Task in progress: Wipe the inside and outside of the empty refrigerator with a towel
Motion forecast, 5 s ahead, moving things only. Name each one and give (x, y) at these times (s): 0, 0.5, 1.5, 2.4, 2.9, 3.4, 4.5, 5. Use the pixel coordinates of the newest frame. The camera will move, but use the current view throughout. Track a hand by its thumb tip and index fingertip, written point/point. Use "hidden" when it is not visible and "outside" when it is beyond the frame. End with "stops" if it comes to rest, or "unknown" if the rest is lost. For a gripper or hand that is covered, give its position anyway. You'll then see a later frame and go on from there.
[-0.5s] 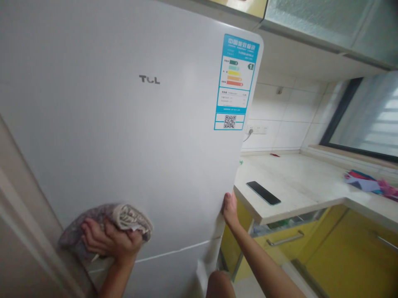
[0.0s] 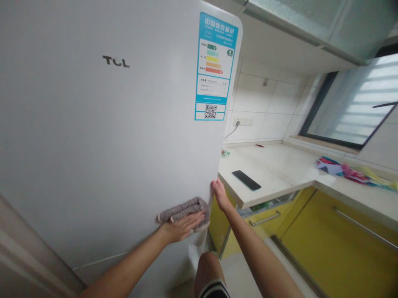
gray-brown towel: (185, 214) (194, 210) (210, 203) (145, 8) (222, 123) outside (216, 74) (214, 185)
right hand: (212, 180)/(207, 179) (213, 180)/(207, 181) (219, 226)/(218, 219) (210, 195)/(206, 191) (211, 194)/(205, 190) (210, 195)/(206, 190) (210, 194)/(205, 190) (231, 209)/(225, 202)

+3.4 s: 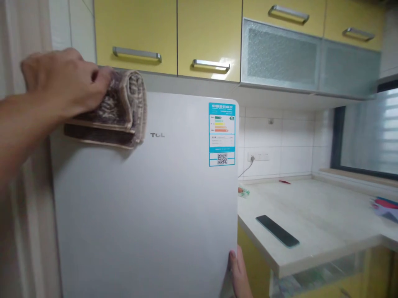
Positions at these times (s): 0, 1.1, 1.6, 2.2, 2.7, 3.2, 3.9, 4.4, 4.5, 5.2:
gray-brown towel: (106, 106) (223, 132) (234, 235) outside (75, 157) (200, 202) outside (155, 238) (153, 236) outside
left hand: (122, 76)/(107, 73) (244, 149)/(245, 138) (260, 262)/(254, 253) outside (108, 149)/(85, 127) (210, 215)/(223, 198) (115, 285)/(84, 284) (148, 238)/(159, 218) (141, 237)/(139, 218) outside
right hand: (230, 249)/(225, 242) (230, 248)/(224, 241) (260, 275)/(251, 262) (233, 217)/(227, 211) (232, 219)/(226, 214) (241, 216)/(223, 216) (238, 217)/(226, 221) (184, 262)/(191, 248) (164, 259)/(175, 245) outside/(165, 293)

